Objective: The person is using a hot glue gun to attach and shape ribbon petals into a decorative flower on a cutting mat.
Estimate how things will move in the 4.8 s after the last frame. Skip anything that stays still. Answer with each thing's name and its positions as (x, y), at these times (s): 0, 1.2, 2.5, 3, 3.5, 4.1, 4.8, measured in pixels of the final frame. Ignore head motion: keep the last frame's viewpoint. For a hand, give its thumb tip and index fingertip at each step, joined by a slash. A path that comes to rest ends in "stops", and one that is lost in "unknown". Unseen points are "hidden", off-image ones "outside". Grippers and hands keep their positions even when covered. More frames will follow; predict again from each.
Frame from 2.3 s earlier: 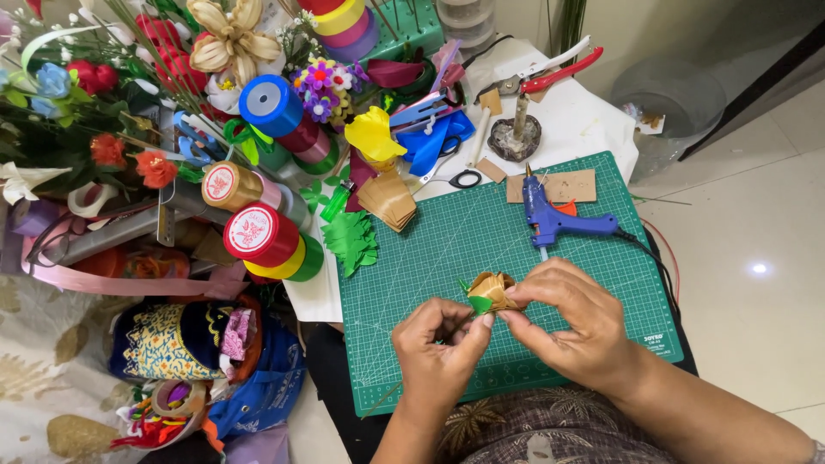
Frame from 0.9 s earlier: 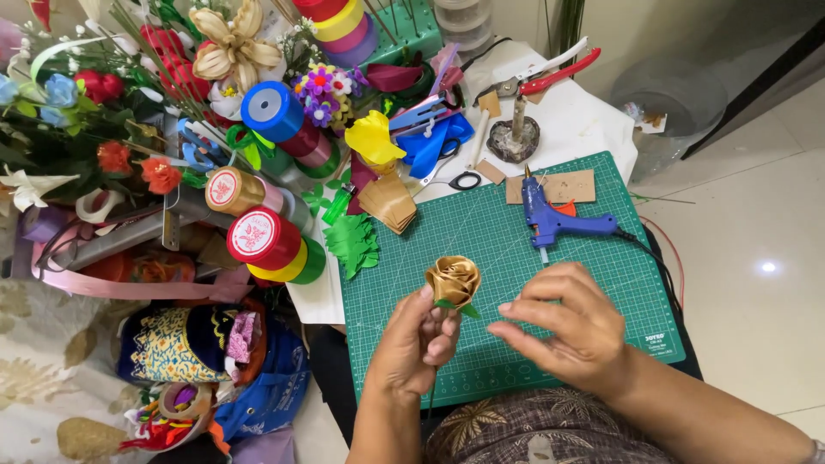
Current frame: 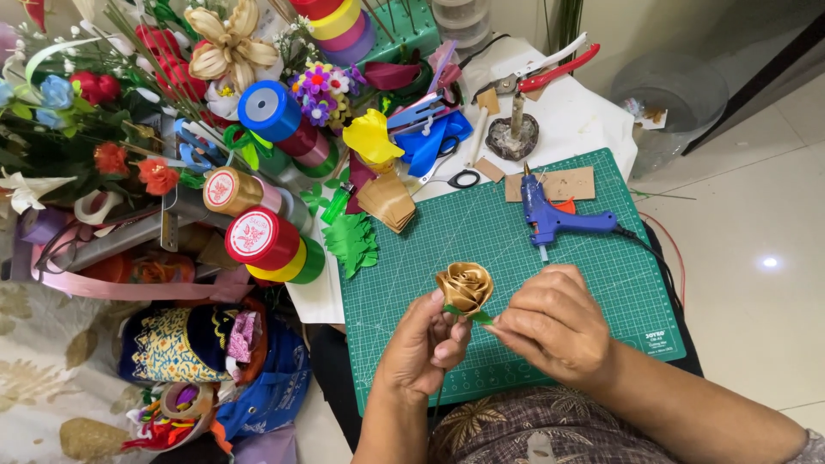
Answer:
gold ribbon rose on wire stem: (465, 289) (491, 322) (497, 317) (515, 345) (504, 343) (497, 316) (486, 256)
left hand: (443, 291)/(467, 297) (484, 321)/(494, 334) (481, 341)/(458, 336) (508, 380)/(468, 344) (490, 345)/(473, 335) (486, 315)/(472, 314) (466, 282)/(464, 278)
right hand: (487, 328)/(499, 320) (510, 340)/(521, 330) (489, 364)/(485, 293) (513, 366)/(504, 323) (501, 361)/(489, 326) (492, 323)/(484, 301) (489, 316)/(469, 214)

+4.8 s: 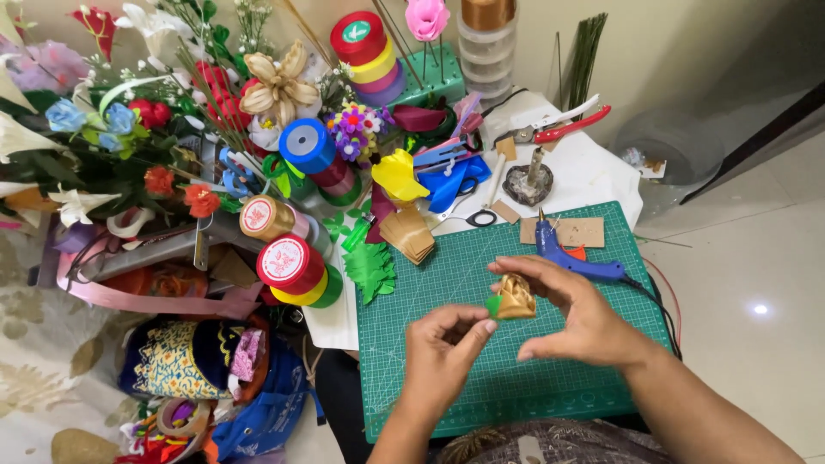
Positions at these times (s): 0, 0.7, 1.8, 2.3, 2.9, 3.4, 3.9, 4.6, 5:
gold ribbon rose on wire stem: (512, 299) (488, 320) (495, 383) (440, 376) (506, 439) (501, 438) outside outside outside
left hand: (492, 322)/(490, 318) (465, 336)/(464, 335) (488, 364)/(490, 351) (458, 349)/(454, 342) (510, 374)/(498, 363) (532, 448)/(465, 358) outside/(539, 439) outside/(538, 431) outside
right hand: (517, 358)/(499, 260) (625, 333)/(624, 279) (540, 302)/(539, 314) unknown

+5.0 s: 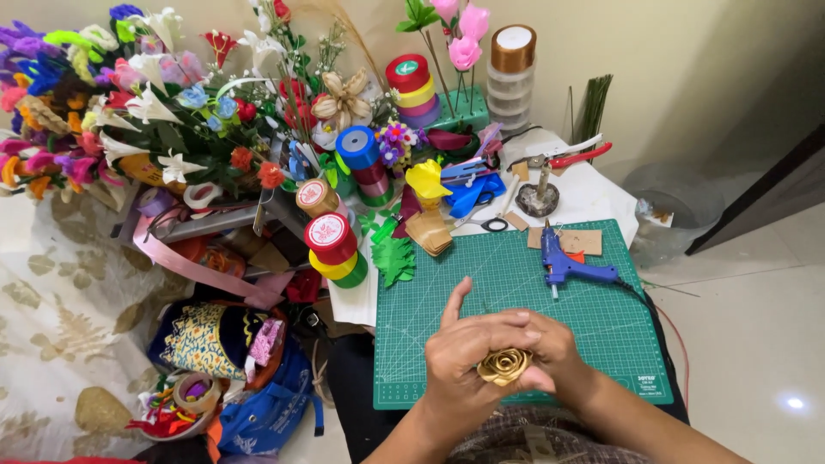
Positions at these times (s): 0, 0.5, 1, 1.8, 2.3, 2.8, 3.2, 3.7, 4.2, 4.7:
gold ribbon rose on wire stem: (504, 365) (669, 197) (520, 87) (475, 106) (475, 109) (488, 123) (488, 113) stops
left hand: (551, 387)/(533, 340) (448, 278)/(447, 276) (449, 274)/(453, 282) (453, 277)/(453, 291) unknown
right hand: (500, 360)/(501, 338) (564, 197)/(569, 182) (491, 101)/(487, 94) (471, 124)/(470, 116) (467, 112)/(472, 122) (464, 157)/(472, 145) (474, 302)/(476, 305) (529, 330)/(519, 322) (511, 331)/(509, 340) (519, 332)/(521, 339)

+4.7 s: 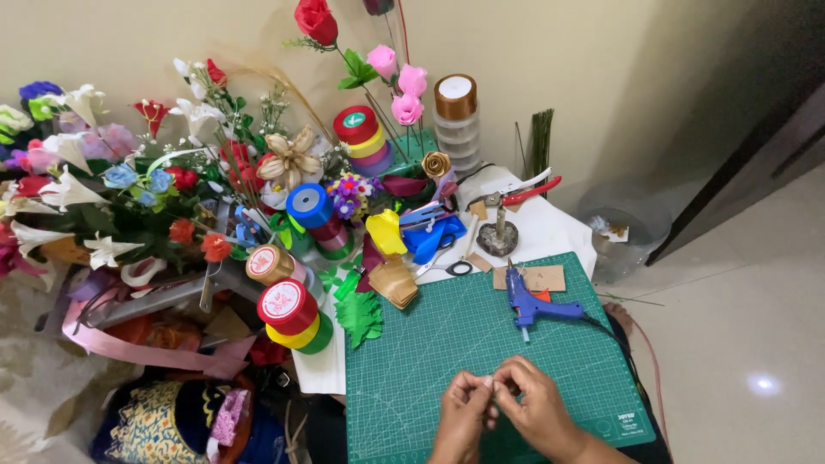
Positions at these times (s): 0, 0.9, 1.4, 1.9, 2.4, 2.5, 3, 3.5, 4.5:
left hand: (491, 378)/(484, 389) (462, 372)/(471, 398) (486, 381)/(491, 373) (492, 374)/(488, 371) (492, 375)/(484, 386) (491, 377)/(486, 384) (460, 360)/(464, 372) (456, 350)/(459, 378) (469, 355)/(474, 382)
right hand: (493, 381)/(496, 388) (517, 370)/(518, 396) (511, 378)/(493, 378) (509, 379)/(490, 380) (500, 378)/(490, 380) (497, 380)/(487, 383) (496, 380)/(502, 398) (487, 361)/(475, 346) (484, 348)/(478, 350)

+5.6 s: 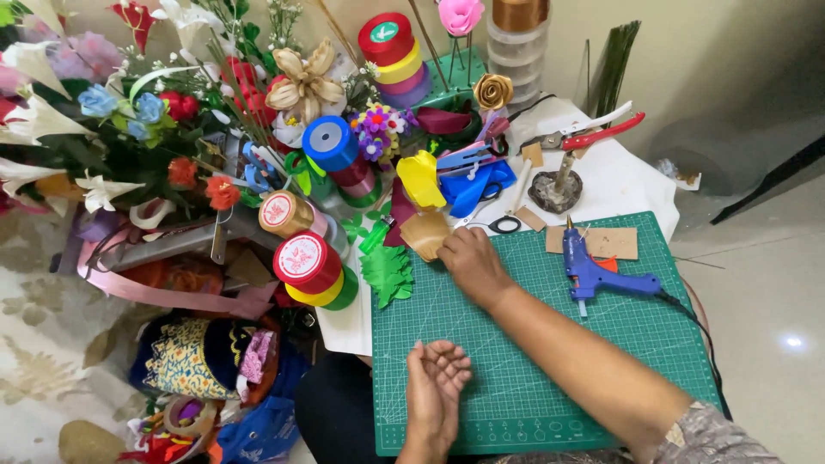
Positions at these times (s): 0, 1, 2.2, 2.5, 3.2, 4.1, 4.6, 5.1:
stack of gold ribbon pieces: (427, 235) (455, 344) (469, 349) (457, 348) (462, 350) (464, 351) (460, 350) (457, 355)
left hand: (415, 344)/(450, 347) (462, 329)/(453, 311) (493, 340)/(476, 320) (468, 331)/(451, 311) (469, 334)/(446, 309) (481, 339)/(445, 307) (469, 335)/(436, 310) (458, 336)/(431, 310)
right hand: (444, 256)/(444, 257) (492, 302)/(492, 297) (478, 325)/(478, 322) (494, 296)/(500, 292) (494, 291)/(498, 282) (474, 323)/(475, 318) (491, 289)/(497, 279) (498, 291)/(503, 290)

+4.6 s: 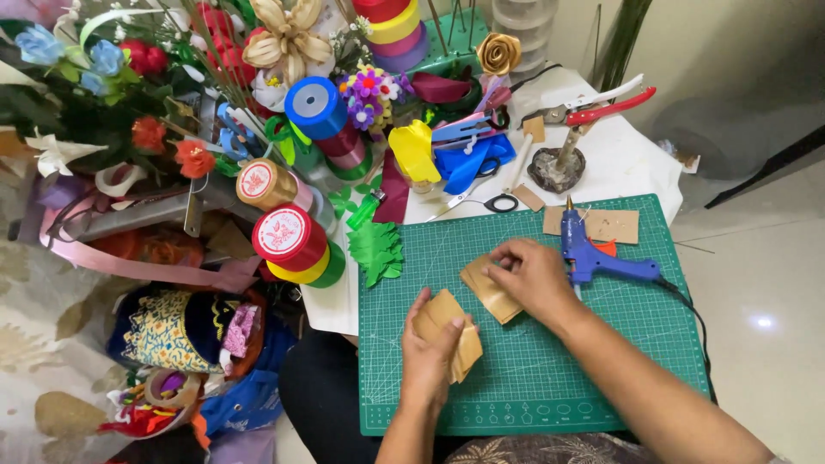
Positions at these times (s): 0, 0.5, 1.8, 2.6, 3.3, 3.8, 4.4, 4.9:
blue hot glue gun: (589, 259) (589, 259) (589, 259) (589, 259) (581, 255) (583, 375) (579, 365) (580, 364)
stack of gold ribbon pieces: (450, 333) (446, 338) (492, 287) stops
single gold ribbon piece: hidden hidden hidden (476, 320) (469, 324) (457, 316) (456, 321) (459, 324)
left hand: (459, 318)/(426, 291) (448, 318)/(421, 291) (443, 299)/(426, 282) (470, 318)/(472, 300) (462, 320)/(466, 310) (452, 314)/(428, 287) (450, 318)/(423, 290) (453, 321)/(427, 291)
right hand: (484, 271)/(491, 260) (491, 272)/(496, 271) (500, 280)/(506, 289) (508, 350)/(505, 336) (603, 277)/(593, 241) (580, 401)/(573, 370) (573, 382)/(576, 375) (574, 381)/(577, 377)

